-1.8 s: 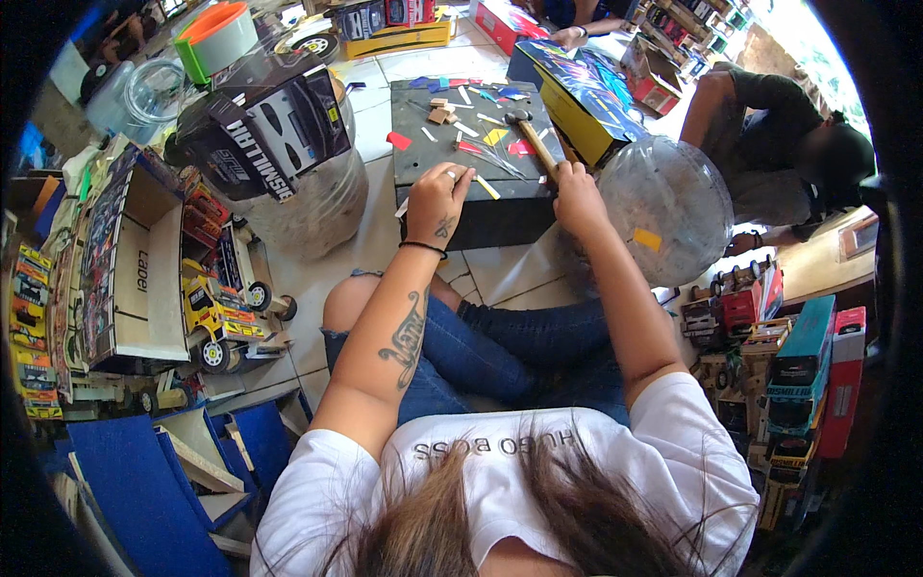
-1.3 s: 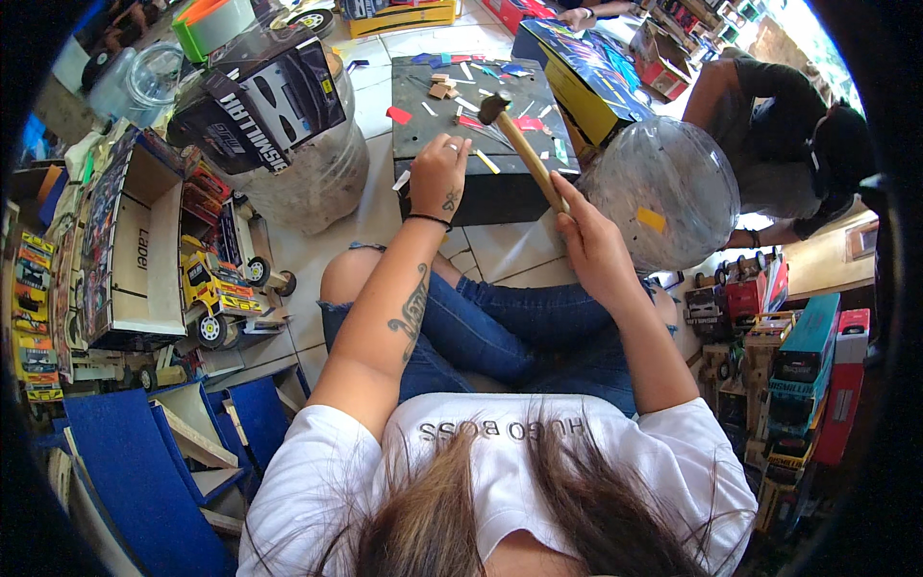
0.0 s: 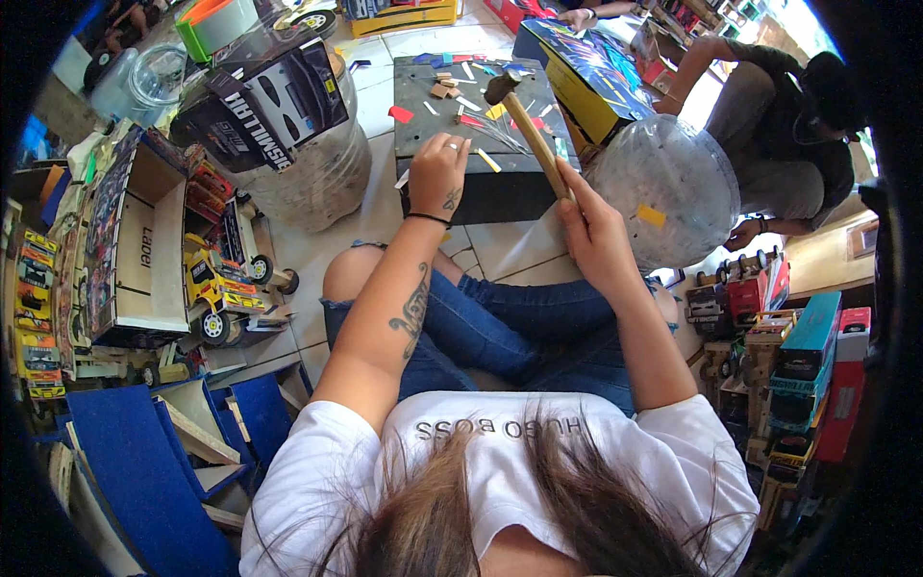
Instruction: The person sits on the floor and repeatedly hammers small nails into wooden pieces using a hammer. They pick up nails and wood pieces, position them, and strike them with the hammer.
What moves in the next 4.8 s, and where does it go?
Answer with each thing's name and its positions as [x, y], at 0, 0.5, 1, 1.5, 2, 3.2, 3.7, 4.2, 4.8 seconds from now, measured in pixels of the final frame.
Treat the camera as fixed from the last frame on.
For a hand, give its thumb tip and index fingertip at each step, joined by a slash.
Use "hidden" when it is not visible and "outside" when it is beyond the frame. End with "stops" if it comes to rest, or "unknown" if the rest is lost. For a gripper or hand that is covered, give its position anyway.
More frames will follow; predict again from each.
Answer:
wooden-handled hammer: [537, 144] [530, 191] [540, 197] [556, 168] [543, 164] [528, 153] [556, 144] [522, 180] [525, 186]
left hand: [468, 143]/[462, 145] [467, 162]/[465, 161] [459, 165]/[464, 152] [461, 151]/[460, 153] [473, 148]/[468, 143] [469, 148]/[464, 150] [460, 151]/[452, 150] [456, 163]/[451, 157] [453, 162]/[452, 155]
right hand: [563, 208]/[558, 163] [552, 241]/[547, 200] [558, 242]/[555, 202] [571, 226]/[574, 187] [562, 222]/[561, 181] [550, 211]/[544, 166] [571, 197]/[571, 161] [540, 229]/[533, 190] [542, 230]/[536, 189]

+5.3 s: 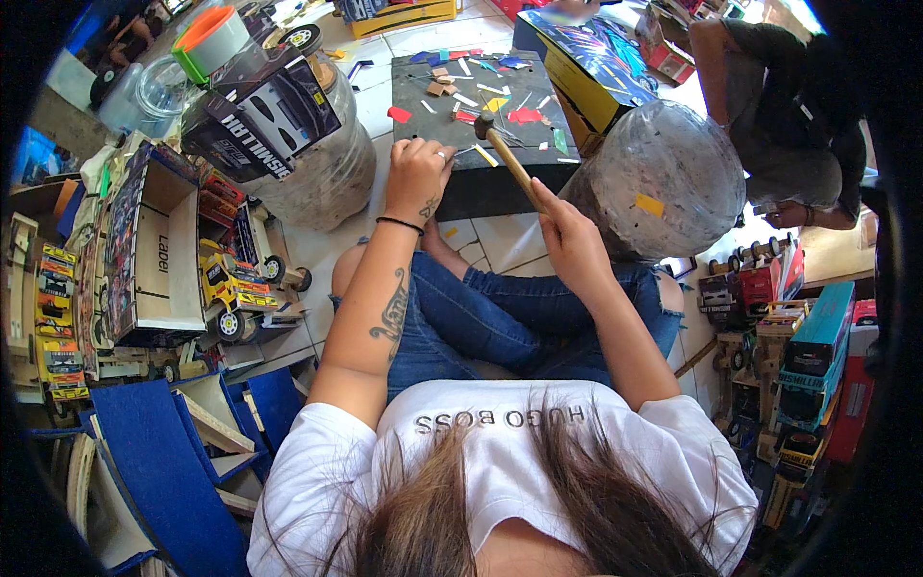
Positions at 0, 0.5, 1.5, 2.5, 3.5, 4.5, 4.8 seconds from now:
wooden-handled hammer: [516, 169] [512, 177] [533, 111] stops
left hand: [451, 161]/[454, 152] [450, 161]/[452, 152] [450, 114]/[445, 105] [476, 155]/[470, 147] [475, 156]/[474, 147] [476, 155]/[470, 146] [473, 149]/[474, 136]
right hand: [543, 218]/[536, 177] [541, 218]/[534, 178] [499, 124]/[503, 125] [483, 131]/[485, 128] [479, 141]/[482, 135] [478, 140]/[482, 134] [487, 130]/[487, 125]

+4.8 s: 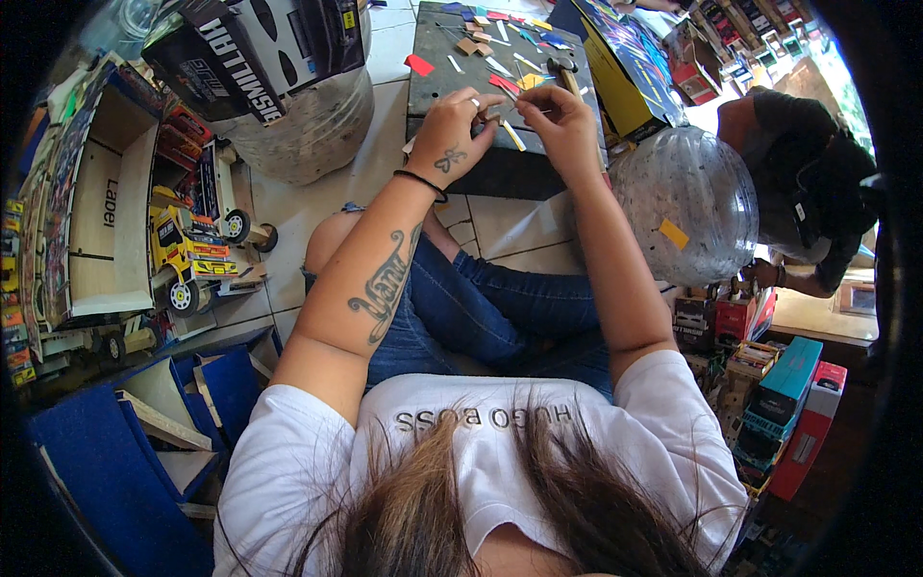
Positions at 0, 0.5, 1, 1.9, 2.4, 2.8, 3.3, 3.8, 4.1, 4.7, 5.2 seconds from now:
small wooden piece: [486, 115] [489, 124] [491, 126] [507, 138] [504, 137] [502, 136] [499, 135] stops
thin metal nail: [511, 97] [514, 99] [504, 119] hidden hidden [597, 235] [515, 98] [508, 122] stops
left hand: [498, 124]/[502, 109] [495, 132]/[495, 122] [494, 135]/[488, 120] [525, 143]/[516, 133] [522, 220]/[520, 212] [537, 229]/[534, 221] [501, 141]/[497, 130] stops
right hand: [518, 106]/[519, 101] [520, 110]/[523, 107] [508, 117]/[514, 113] [515, 144]/[520, 127] [606, 218]/[609, 193] [608, 223]/[607, 213] [520, 113]/[522, 108] [513, 116]/[518, 113] stops

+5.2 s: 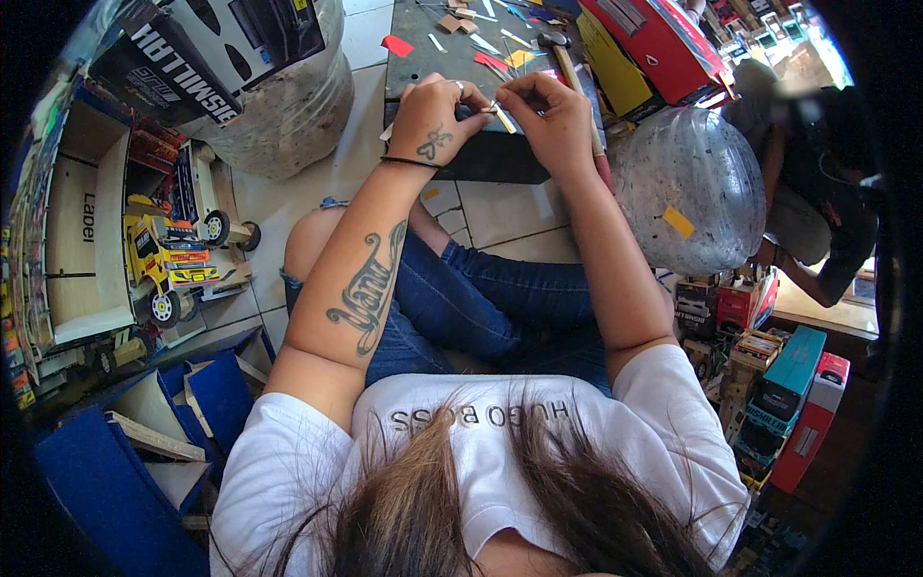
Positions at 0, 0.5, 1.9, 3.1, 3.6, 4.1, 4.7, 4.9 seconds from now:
wooden-handled hammer: [577, 87] [577, 87] [586, 136] [573, 144] [568, 75] stops
small wooden piece: [486, 110] [486, 99] [483, 99] [482, 100] [443, 44] hidden hidden hidden
left hand: [491, 118]/[481, 107] [490, 105]/[482, 101] [495, 103]/[485, 102] [490, 106]/[482, 105] [460, 55]/[446, 41] [670, 229]/[709, 191] [662, 282]/[683, 259] [662, 282]/[688, 259]
right hand: [499, 95]/[504, 90] [495, 100]/[500, 91] [611, 232]/[616, 185] [609, 224]/[609, 177] [568, 120]/[580, 95] [686, 226]/[705, 232] [646, 179]/[641, 165] [630, 182]/[628, 167]

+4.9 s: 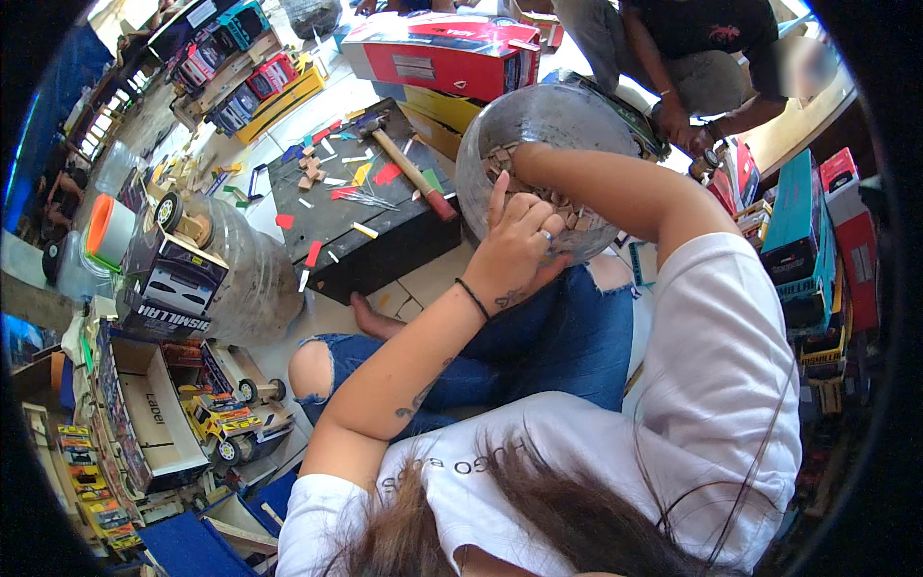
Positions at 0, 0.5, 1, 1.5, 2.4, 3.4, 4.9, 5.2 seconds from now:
large clear plastic jar with yellow sticker: [548, 170] [540, 153] stops
small wooden piece: hidden hidden [332, 219] [321, 218] [339, 219] [360, 226] stops
thin metal nail: hidden hidden hidden hidden [387, 184] [357, 219] stops
left hand: [562, 260]/[563, 226] [576, 187]/[560, 153] [334, 209]/[343, 217] [327, 216]/[322, 216] [344, 223]/[337, 221] [362, 232]/[355, 226] stops
right hand: [531, 185]/[524, 174] [539, 80]/[537, 70] [375, 198]/[372, 189] [373, 191]/[383, 174] [392, 188]/[401, 179] [355, 215]/[356, 208] stops

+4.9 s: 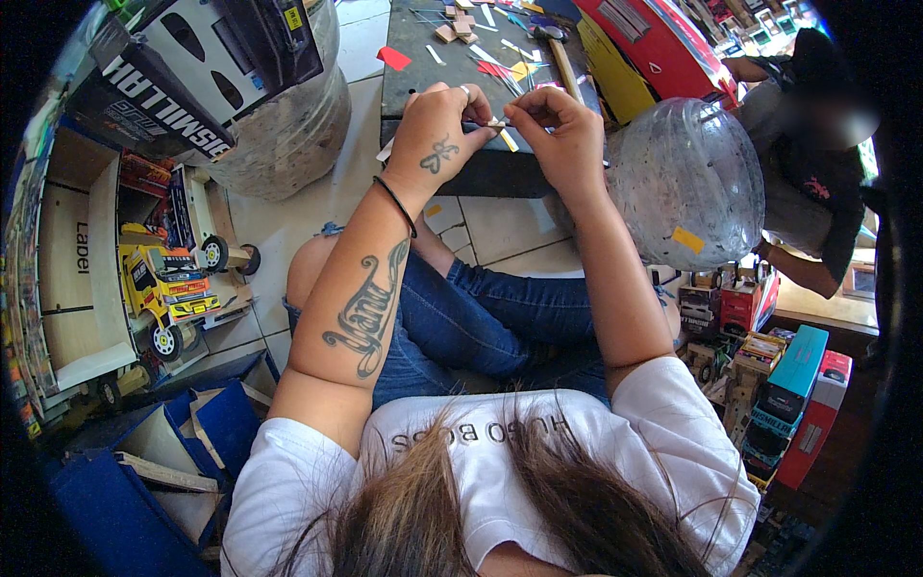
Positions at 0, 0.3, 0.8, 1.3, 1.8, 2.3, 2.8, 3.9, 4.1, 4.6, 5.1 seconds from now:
wooden-handled hammer: [568, 78] [568, 78] [573, 89] [611, 127] [601, 163] [600, 147] [613, 159] [589, 157] [595, 127] [592, 103] [608, 109]
small wooden piece: [493, 124] [494, 124] [491, 114] [486, 111] [487, 108] [488, 109] hidden hidden hidden hidden [543, 188]
left hand: [492, 133]/[485, 118] [493, 132]/[486, 118] [500, 119]/[493, 118] [495, 114]/[485, 117] [495, 113]/[486, 115] [495, 115]/[490, 114] [489, 109]/[480, 111] [487, 109]/[476, 111] [488, 108]/[477, 110] [489, 105]/[484, 102] [539, 187]/[555, 220]
right hand: [507, 111]/[513, 111] [502, 112]/[509, 107] [562, 128]/[590, 108] [619, 206]/[615, 181] [625, 241]/[627, 197] [623, 227]/[626, 188] [634, 249]/[643, 204] [629, 222]/[630, 168] [623, 221]/[622, 169] [602, 166]/[608, 123] [563, 151]/[549, 150]

